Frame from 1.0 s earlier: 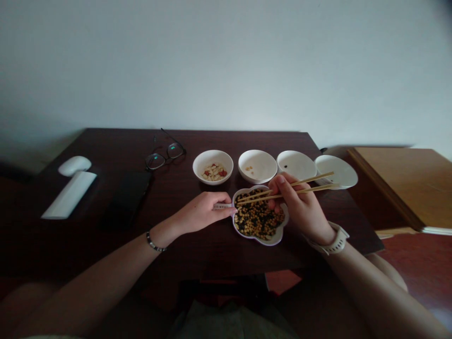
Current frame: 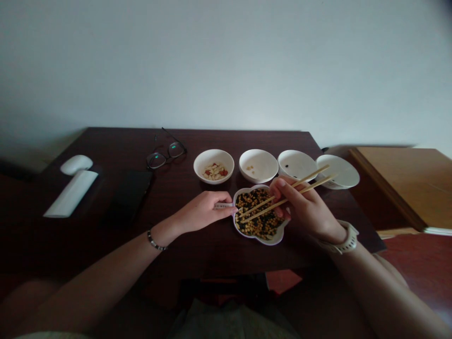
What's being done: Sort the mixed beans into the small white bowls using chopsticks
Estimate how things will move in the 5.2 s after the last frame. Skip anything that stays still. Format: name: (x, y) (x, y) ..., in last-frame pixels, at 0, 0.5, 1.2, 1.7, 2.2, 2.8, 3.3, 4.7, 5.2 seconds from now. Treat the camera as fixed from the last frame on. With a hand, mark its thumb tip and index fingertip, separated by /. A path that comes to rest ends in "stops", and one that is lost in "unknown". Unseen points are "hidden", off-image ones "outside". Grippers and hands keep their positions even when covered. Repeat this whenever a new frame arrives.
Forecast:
pair of wooden chopsticks: (286, 196) (287, 195) (375, 160) (293, 194) (290, 196) (290, 196) (291, 195) (319, 177) (304, 185)
right hand: (277, 180)/(276, 199) (279, 178)/(278, 199) (368, 139)/(360, 159) (283, 179)/(281, 198) (276, 183)/(276, 202) (280, 181)/(279, 200) (278, 181)/(277, 200) (312, 159)/(308, 178) (293, 170)/(291, 190)

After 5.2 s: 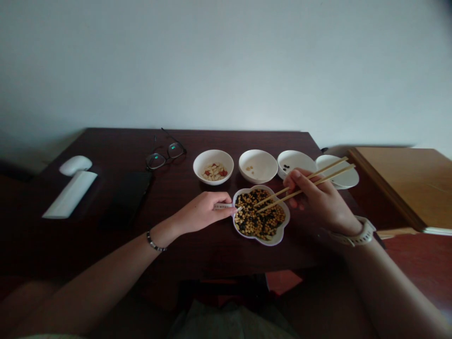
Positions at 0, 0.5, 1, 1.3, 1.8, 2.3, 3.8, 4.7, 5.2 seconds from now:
pair of wooden chopsticks: (304, 186) (300, 189) (299, 189) (302, 189) (298, 191) (306, 186) (317, 188) (320, 179) (262, 160)
left hand: (239, 211)/(230, 214) (239, 211)/(231, 214) (239, 211)/(230, 214) (239, 211)/(231, 214) (239, 211)/(231, 214) (239, 210)/(231, 214) (239, 211)/(231, 214) (174, 192)/(170, 191) (137, 197)/(138, 194)
right hand: (292, 171)/(290, 190) (287, 176)/(286, 194) (287, 176)/(286, 194) (288, 174)/(287, 194) (285, 177)/(284, 197) (297, 169)/(296, 190) (302, 172)/(305, 194) (316, 157)/(314, 179) (258, 137)/(257, 158)

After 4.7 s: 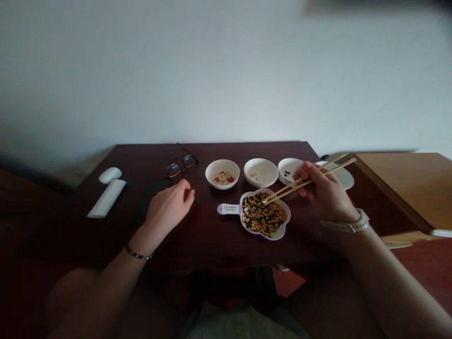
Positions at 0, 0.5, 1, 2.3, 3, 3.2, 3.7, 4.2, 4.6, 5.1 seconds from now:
pair of wooden chopsticks: (309, 179) (262, 165) (310, 201) (322, 200) (306, 203) (303, 206) (307, 205) (314, 168) (284, 160) (317, 183)
left hand: (192, 193)/(189, 193) (162, 198)/(162, 196) (178, 200)/(177, 201) (213, 217)/(220, 204) (213, 217)/(220, 203) (213, 217)/(219, 202) (213, 217)/(219, 203) (218, 206)/(222, 210) (234, 206)/(231, 213) (233, 205)/(231, 211)
right hand: (303, 162)/(305, 179) (258, 149)/(259, 164) (296, 185)/(297, 205) (310, 182)/(309, 203) (292, 191)/(296, 212) (290, 192)/(296, 213) (294, 189)/(296, 210) (311, 146)/(310, 166) (285, 141)/(279, 158) (300, 171)/(305, 191)

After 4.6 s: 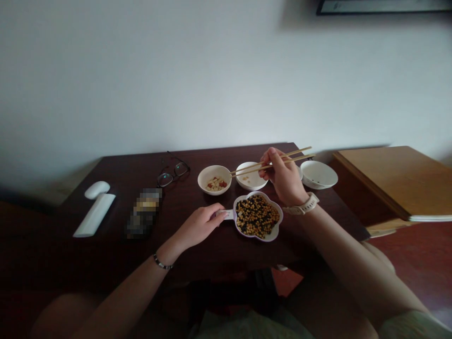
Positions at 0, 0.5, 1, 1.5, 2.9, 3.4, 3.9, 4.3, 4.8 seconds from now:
pair of wooden chopsticks: (272, 164) (304, 183) (301, 187) (298, 188) (299, 186) (292, 190) stops
right hand: (271, 146)/(267, 162) (287, 174)/(294, 192) (284, 180)/(292, 198) (281, 183)/(289, 200) (281, 180)/(289, 198) (277, 184)/(285, 201) stops

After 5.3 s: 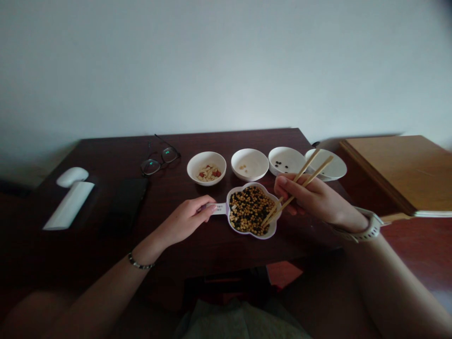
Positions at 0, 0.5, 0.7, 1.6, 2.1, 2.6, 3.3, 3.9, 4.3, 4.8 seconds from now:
pair of wooden chopsticks: (294, 189) (297, 185) (294, 186) (262, 143) (277, 174) (268, 182) (266, 182) (272, 176) (263, 147) (278, 184)
small red dried fruit piece: hidden hidden (264, 219) (210, 167) hidden hidden hidden hidden hidden hidden
right hand: (277, 178)/(285, 201) (279, 175)/(287, 198) (277, 176)/(287, 198) (257, 120)/(254, 144) (267, 155)/(268, 176) (258, 168)/(259, 189) (254, 167)/(257, 188) (263, 159)/(264, 181) (261, 122)/(257, 145) (272, 167)/(271, 186)

